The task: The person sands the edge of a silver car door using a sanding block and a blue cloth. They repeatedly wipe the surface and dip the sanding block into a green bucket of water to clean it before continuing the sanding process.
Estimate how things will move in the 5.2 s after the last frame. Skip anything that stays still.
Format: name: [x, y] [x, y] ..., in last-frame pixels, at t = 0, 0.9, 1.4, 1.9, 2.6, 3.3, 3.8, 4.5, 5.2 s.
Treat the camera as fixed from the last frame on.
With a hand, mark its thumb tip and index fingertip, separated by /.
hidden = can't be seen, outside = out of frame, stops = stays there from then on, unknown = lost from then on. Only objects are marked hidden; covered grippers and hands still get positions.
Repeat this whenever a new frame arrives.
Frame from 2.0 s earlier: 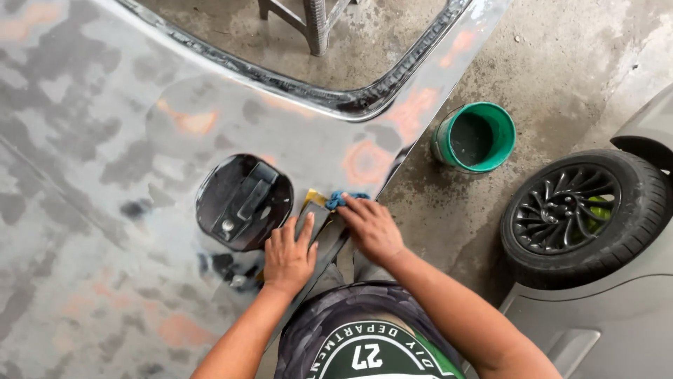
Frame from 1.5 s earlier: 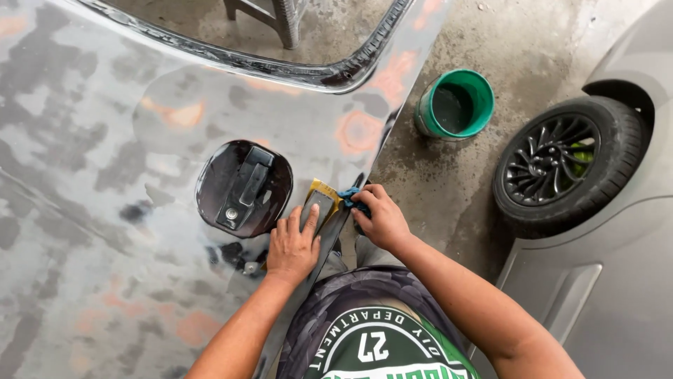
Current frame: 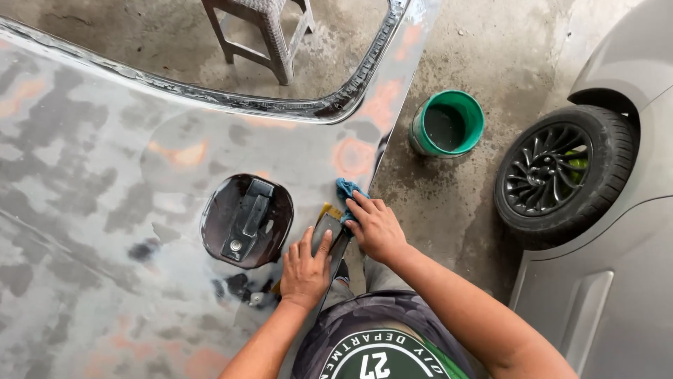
grey sanding block with yellow-backed sandpaper: [320, 240] [331, 224] [356, 138] [359, 143] [352, 183] [355, 134] [350, 139] [349, 185] [356, 149]
blue cloth: [349, 196] [368, 95] [385, 104] [389, 114] [389, 116] [391, 113] [392, 113] [389, 115] [386, 114]
left hand: [327, 258]/[328, 231] [334, 244]/[334, 213] [362, 150]/[366, 123] [364, 156]/[367, 130] [360, 199]/[363, 173] [363, 146]/[363, 120] [359, 153]/[357, 125] [358, 201]/[358, 172] [361, 163]/[363, 136]
right hand: [348, 223]/[349, 200] [364, 126]/[369, 105] [391, 125]/[391, 106] [396, 143]/[392, 120] [396, 144]/[392, 122] [395, 143]/[392, 120] [395, 142]/[393, 120] [396, 143]/[391, 121] [393, 144]/[387, 123]

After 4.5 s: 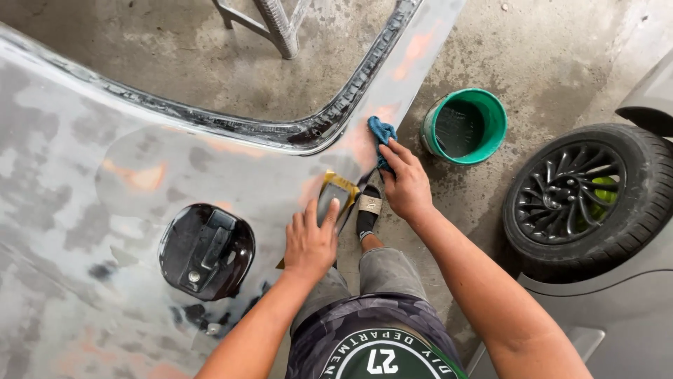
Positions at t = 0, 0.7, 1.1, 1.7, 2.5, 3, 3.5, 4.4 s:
grey sanding block with yellow-backed sandpaper: [326, 213] [338, 173] [342, 166] [272, 269] [240, 329] [270, 318] [303, 263] [286, 305]
blue cloth: [382, 137] [378, 135] [374, 130] [349, 147] [280, 281] [327, 261] [343, 250] [334, 261]
left hand: [334, 231]/[337, 200] [343, 189]/[348, 159] [349, 180]/[354, 150] [283, 284]/[277, 255] [251, 341]/[247, 320] [279, 329]/[283, 303] [312, 277]/[313, 251] [295, 313]/[299, 288]
right hand: [385, 171]/[383, 145] [382, 172]/[378, 147] [382, 171]/[376, 145] [342, 186]/[344, 157] [303, 301]/[290, 288] [321, 272]/[329, 255] [339, 259]/[344, 243] [337, 261]/[337, 247]

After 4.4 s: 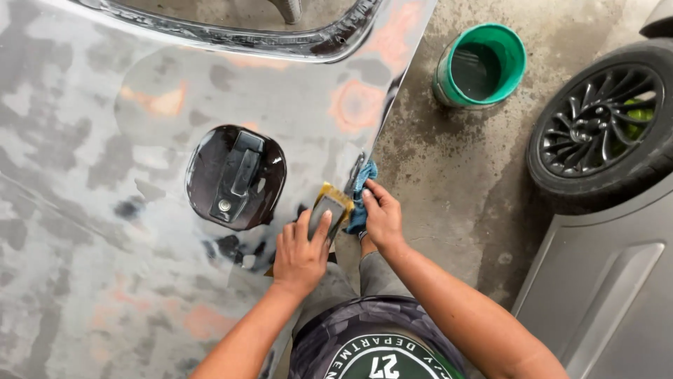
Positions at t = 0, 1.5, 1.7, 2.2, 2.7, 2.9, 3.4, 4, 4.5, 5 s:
grey sanding block with yellow-backed sandpaper: [319, 225] [319, 216] [337, 142] [323, 219] [335, 175] [325, 227] [341, 163] [343, 121] [348, 149] [328, 222]
blue cloth: [362, 193] [381, 176] [380, 176] [382, 177] [390, 176] [389, 179] [397, 176] [391, 174] [399, 172] [404, 179]
left hand: [328, 236]/[331, 203] [322, 238]/[330, 211] [346, 161]/[351, 129] [321, 235]/[335, 209] [336, 186]/[350, 158] [319, 239]/[339, 216] [348, 178]/[354, 148] [353, 142]/[357, 109] [354, 163]/[363, 132] [329, 236]/[340, 210]
right hand: [365, 191]/[363, 179] [384, 178]/[385, 164] [383, 179]/[384, 165] [385, 181]/[385, 167] [394, 177]/[395, 163] [393, 178]/[393, 164] [402, 177]/[403, 162] [393, 177]/[395, 162] [404, 176]/[406, 160] [409, 178]/[411, 163]

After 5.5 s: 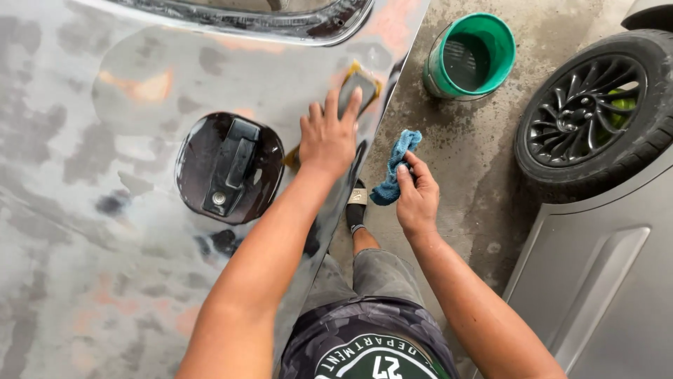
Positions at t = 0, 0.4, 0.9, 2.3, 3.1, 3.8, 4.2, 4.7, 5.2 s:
grey sanding block with yellow-backed sandpaper: [344, 111] [333, 182] [320, 232] [318, 237] [337, 210] [331, 226] [337, 122] [350, 114] [350, 182]
blue cloth: [396, 165] [396, 168] [404, 166] [400, 169] [404, 167] [398, 158] [382, 109] [392, 120] [412, 141]
left hand: [352, 126]/[358, 93] [337, 196]/[346, 167] [325, 247]/[333, 219] [323, 243]/[333, 217] [338, 224]/[353, 199] [330, 241]/[345, 215] [342, 140]/[350, 107] [359, 127]/[366, 95] [354, 195]/[364, 168]
right hand: [400, 170]/[401, 154] [402, 167]/[403, 152] [407, 167]/[411, 150] [405, 170]/[411, 150] [408, 172]/[411, 153] [401, 161]/[404, 144] [385, 125]/[386, 107] [398, 125]/[399, 111] [422, 137]/[421, 123]

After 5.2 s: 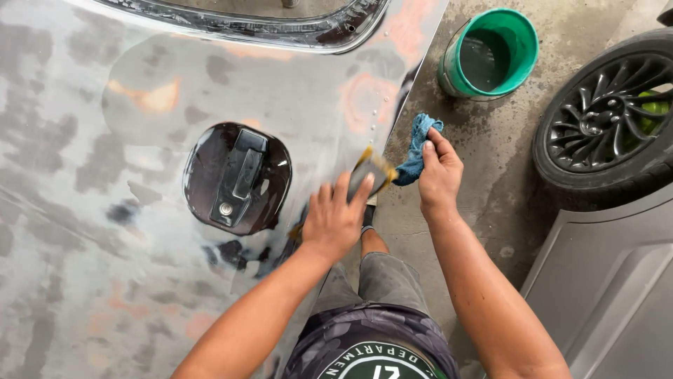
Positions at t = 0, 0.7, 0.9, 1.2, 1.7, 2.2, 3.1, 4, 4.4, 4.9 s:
grey sanding block with yellow-backed sandpaper: [352, 192] [349, 197] [358, 95] [352, 184] [377, 90] [352, 160] [331, 178] [239, 264] [233, 286] [307, 270]
blue cloth: [417, 146] [414, 143] [417, 146] [418, 141] [424, 123] [436, 73] outside [299, 163] [273, 274] [404, 258]
left hand: [357, 205]/[367, 177] [350, 213]/[364, 185] [371, 110]/[374, 72] [354, 196]/[365, 167] [386, 108]/[394, 71] [357, 181]/[366, 146] [338, 198]/[342, 161] [263, 279]/[237, 252] [253, 296]/[227, 269] [302, 256]/[306, 229]
right hand: [428, 143]/[427, 128] [424, 141]/[425, 125] [427, 139]/[429, 123] [428, 134]/[429, 118] [430, 122]/[432, 105] [447, 66]/[448, 50] outside [302, 207]/[294, 174] [289, 304]/[263, 291] [408, 260]/[401, 248]

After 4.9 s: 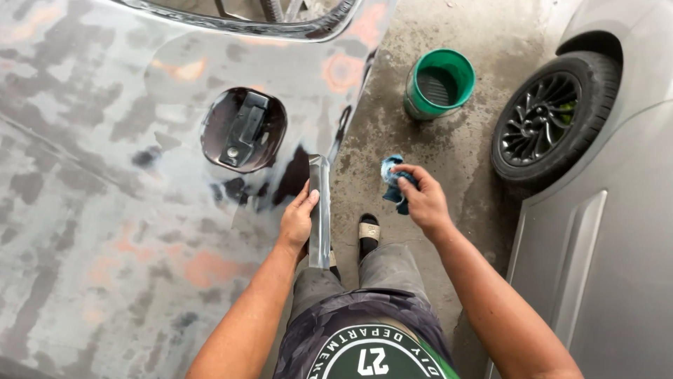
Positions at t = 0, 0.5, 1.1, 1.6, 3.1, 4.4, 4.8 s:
grey sanding block with yellow-backed sandpaper: [319, 211] [359, 197] [436, 138] [462, 97] [411, 111] [403, 121] [428, 105]
blue cloth: [394, 182] [461, 156] [531, 87] [491, 77] [415, 128] [419, 107] [448, 89]
left hand: [316, 194]/[317, 180] [360, 176]/[355, 168] [442, 111]/[433, 109] [466, 74]/[466, 78] [409, 100]/[406, 104] [403, 111]/[398, 113] [427, 101]/[424, 103]
right hand: [398, 183]/[392, 175] [468, 162]/[465, 154] [540, 96]/[545, 75] [498, 78]/[498, 67] [425, 127]/[424, 125] [421, 108]/[423, 111] [455, 86]/[456, 84]

